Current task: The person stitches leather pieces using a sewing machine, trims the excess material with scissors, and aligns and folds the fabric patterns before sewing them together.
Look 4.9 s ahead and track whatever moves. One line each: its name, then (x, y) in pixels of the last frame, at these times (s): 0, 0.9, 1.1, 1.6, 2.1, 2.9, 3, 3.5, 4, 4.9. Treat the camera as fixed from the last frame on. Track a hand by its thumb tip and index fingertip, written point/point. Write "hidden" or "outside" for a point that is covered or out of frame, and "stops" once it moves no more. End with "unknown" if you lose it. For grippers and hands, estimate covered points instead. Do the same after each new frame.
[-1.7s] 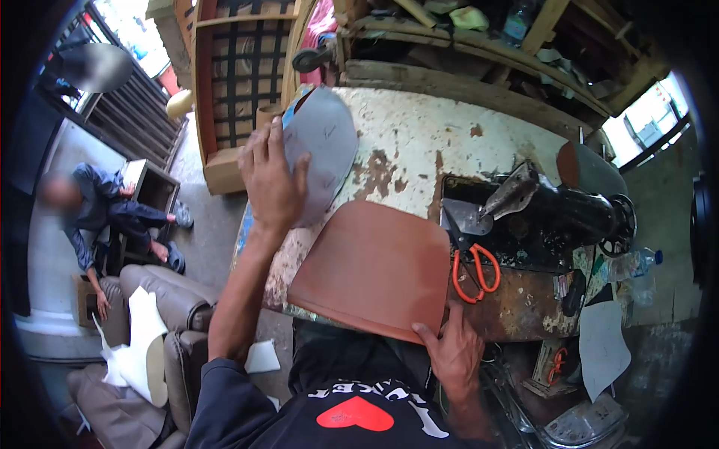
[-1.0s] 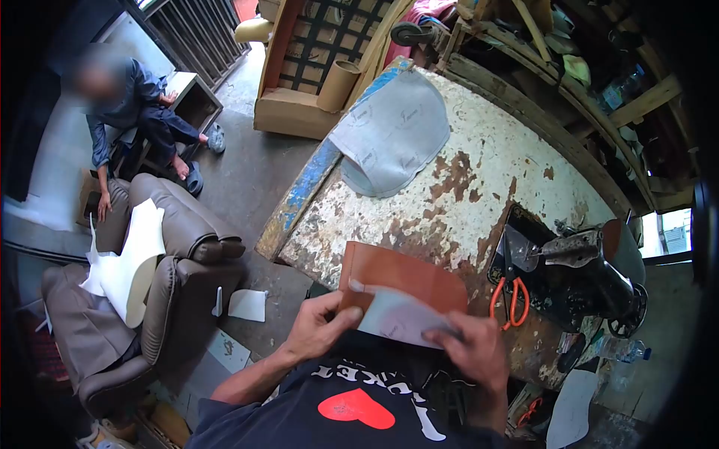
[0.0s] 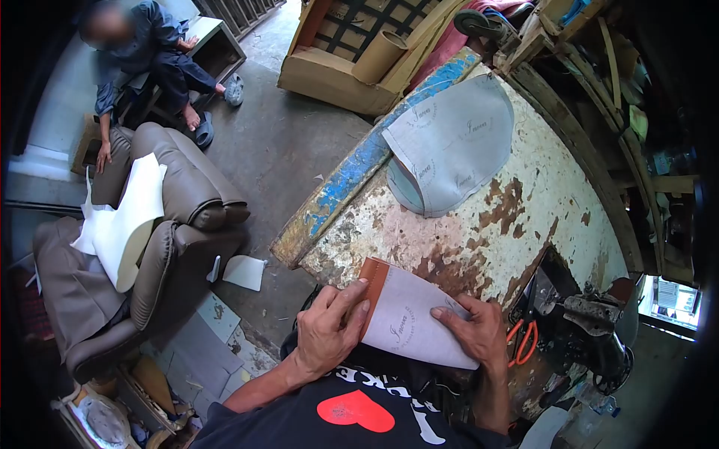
brown leather panel with grey backing: (416, 317) (413, 314) (420, 319) (425, 323) (427, 324) (418, 322) (420, 323) (421, 326) (415, 321) (430, 335)
orange-handled scissors: (525, 328) (525, 328) (525, 328) (525, 328) (525, 328) (525, 328) (525, 328) (525, 328) (525, 328) (470, 398)
left hand: (365, 306)/(363, 281) (366, 305)/(383, 272) (365, 301)/(380, 269) (368, 301)/(384, 266) (378, 315)/(387, 271) unknown
right hand: (435, 312)/(453, 319) (443, 322)/(457, 317) (460, 343)/(468, 338) (462, 349)/(476, 348) (390, 337)/(409, 299) (428, 372)/(444, 351) (435, 374)/(444, 352) (437, 374)/(442, 355) (438, 374)/(441, 357) (455, 412)/(472, 403)

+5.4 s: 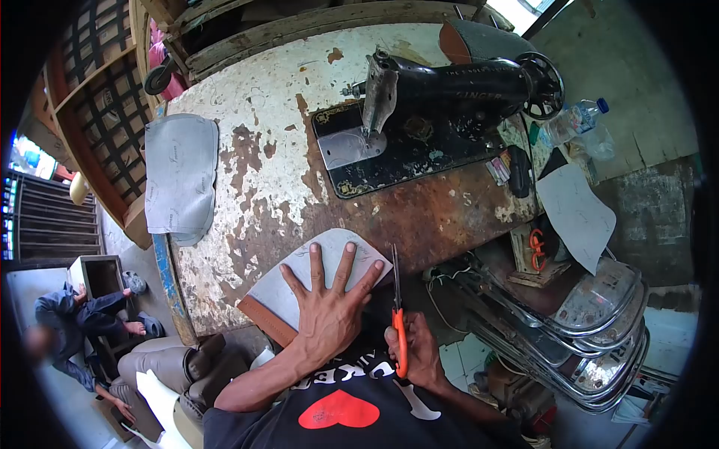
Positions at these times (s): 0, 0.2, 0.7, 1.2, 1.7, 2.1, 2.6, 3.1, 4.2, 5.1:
orange-handled scissors: (398, 319) (397, 317) (391, 317) (392, 314) (412, 333) (407, 329) (405, 333) (403, 331) (402, 323) (401, 324)
right hand: (384, 329)/(396, 321) (383, 331)/(396, 320) (377, 331)/(388, 319) (375, 325)/(387, 319) (402, 354)/(408, 341) (402, 348)/(406, 339) (398, 351)/(402, 334) (392, 353)/(402, 337) (391, 345)/(401, 330) (393, 351)/(399, 329)

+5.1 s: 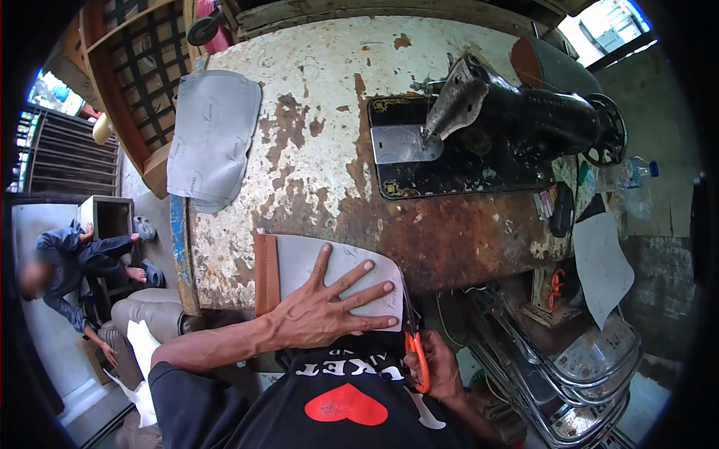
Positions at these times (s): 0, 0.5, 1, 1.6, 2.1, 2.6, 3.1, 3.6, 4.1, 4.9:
brown leather panel with grey backing: (327, 282) (325, 278) (324, 277) (322, 276) (320, 276) (319, 278) (319, 277) (321, 277) (303, 252) (303, 224)
orange-handled scissors: (413, 337) (414, 335) (420, 333) (424, 331) (423, 321) (423, 309) (418, 313) (460, 277) (474, 240) (474, 240)
left hand: (358, 333)/(393, 323) (350, 336)/(390, 329) (341, 334)/(383, 336) (330, 331)/(374, 341) (332, 328)/(374, 343) (332, 335)/(372, 340) (331, 344)/(371, 347) (329, 342)/(370, 349) (295, 274)/(330, 232) (280, 250)/(258, 206)
right hand: (399, 363)/(410, 341) (398, 356)/(413, 338) (404, 357)/(420, 331) (410, 356)/(428, 330) (411, 351)/(431, 319) (415, 346)/(433, 311) (410, 344)/(429, 310) (453, 305)/(476, 273) (358, 268)/(356, 242) (318, 165)/(324, 148)

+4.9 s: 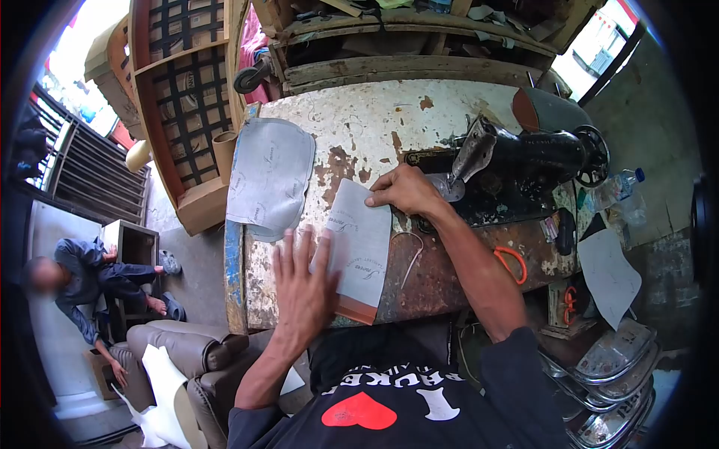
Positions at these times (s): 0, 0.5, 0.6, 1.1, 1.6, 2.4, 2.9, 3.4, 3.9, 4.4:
brown leather panel with grey backing: (357, 251) (353, 249) (354, 249) (354, 249) (357, 250) (363, 253) (375, 257) (381, 270) (384, 276) (386, 282)
orange-handled scissors: (499, 258) (499, 258) (499, 258) (499, 258) (499, 258) (499, 258) (484, 271) (433, 346) (424, 341) (425, 337)
left hand: (339, 272)/(326, 231) (364, 296)/(372, 263) (366, 296)/(373, 262) (365, 295)/(373, 261) (366, 293)/(373, 261) (366, 315)/(388, 286) (394, 318)/(404, 287) (400, 331)/(410, 301) (395, 343)/(415, 309) (397, 350)/(414, 321)
right hand: (369, 205)/(371, 192) (365, 203)/(367, 190) (365, 202)/(367, 190) (388, 242)/(388, 229) (375, 332)/(371, 315) (394, 321)/(395, 315) (492, 299)/(501, 275) (420, 358)/(424, 352) (409, 351)/(417, 350) (413, 345)/(419, 349)

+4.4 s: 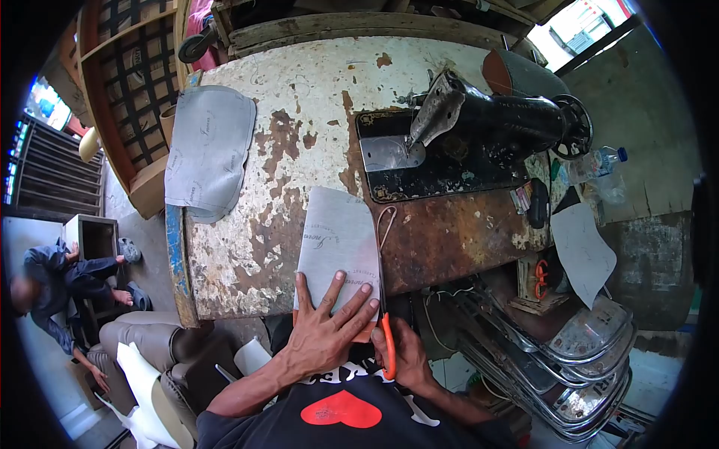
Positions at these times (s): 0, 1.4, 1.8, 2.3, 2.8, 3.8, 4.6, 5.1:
brown leather panel with grey backing: (338, 260) (342, 274) (344, 276) (339, 270) (328, 252) (347, 230) stops
stitched grey-backed leather piece: (210, 152) (210, 152) (210, 152) (210, 152) (210, 152) (226, 189) (260, 261) (324, 342)
orange-handled scissors: (384, 321) (391, 312) (456, 281) (501, 242) stops
left hand: (356, 334)/(371, 303) (346, 347)/(367, 321) (347, 355)/(357, 320) (326, 337)/(353, 312) (238, 199)/(207, 175) (130, 180)/(149, 158) (138, 303)/(153, 311) (180, 406)/(243, 323)
right hand: (371, 332)/(379, 332) (380, 320)/(384, 324) (446, 283)/(454, 287) (407, 260)/(419, 227) (381, 252)/(390, 214) (302, 232)/(304, 176) (452, 240)/(433, 197) (321, 331)/(310, 313)

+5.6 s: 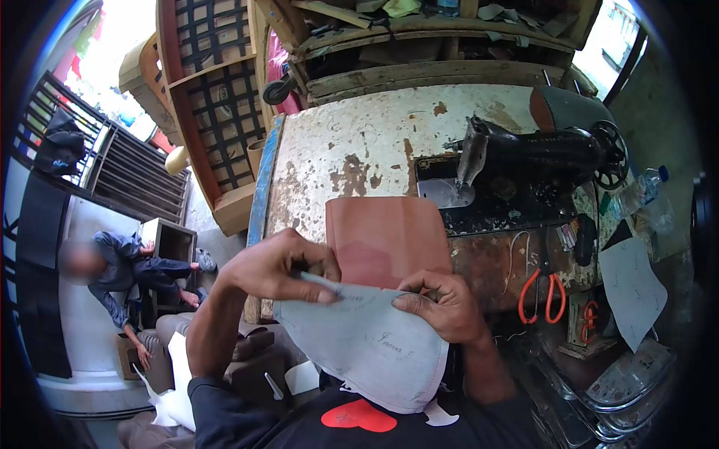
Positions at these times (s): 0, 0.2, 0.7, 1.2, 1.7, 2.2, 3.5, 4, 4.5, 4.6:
stitched grey-backed leather piece: (365, 341) (367, 314) (397, 268) (391, 264) (390, 264) (409, 252) (342, 287) (392, 271) (395, 264) (395, 261)
left hand: (329, 302)/(330, 287) (369, 250)/(364, 242) (447, 223)/(436, 219) (435, 188)/(424, 195) (428, 228)/(416, 209) (405, 205)/(399, 185) (331, 214)/(327, 209) (433, 207)/(431, 201) (428, 197)/(423, 193) (427, 194)/(421, 191)
right hand: (394, 307)/(392, 298) (409, 278)/(405, 279) (440, 276)/(451, 263) (439, 275)/(448, 263) (441, 275)/(448, 260) (461, 280)/(481, 260) (404, 300)/(406, 296) (439, 294)/(443, 272) (451, 283)/(451, 255) (452, 282)/(451, 252)

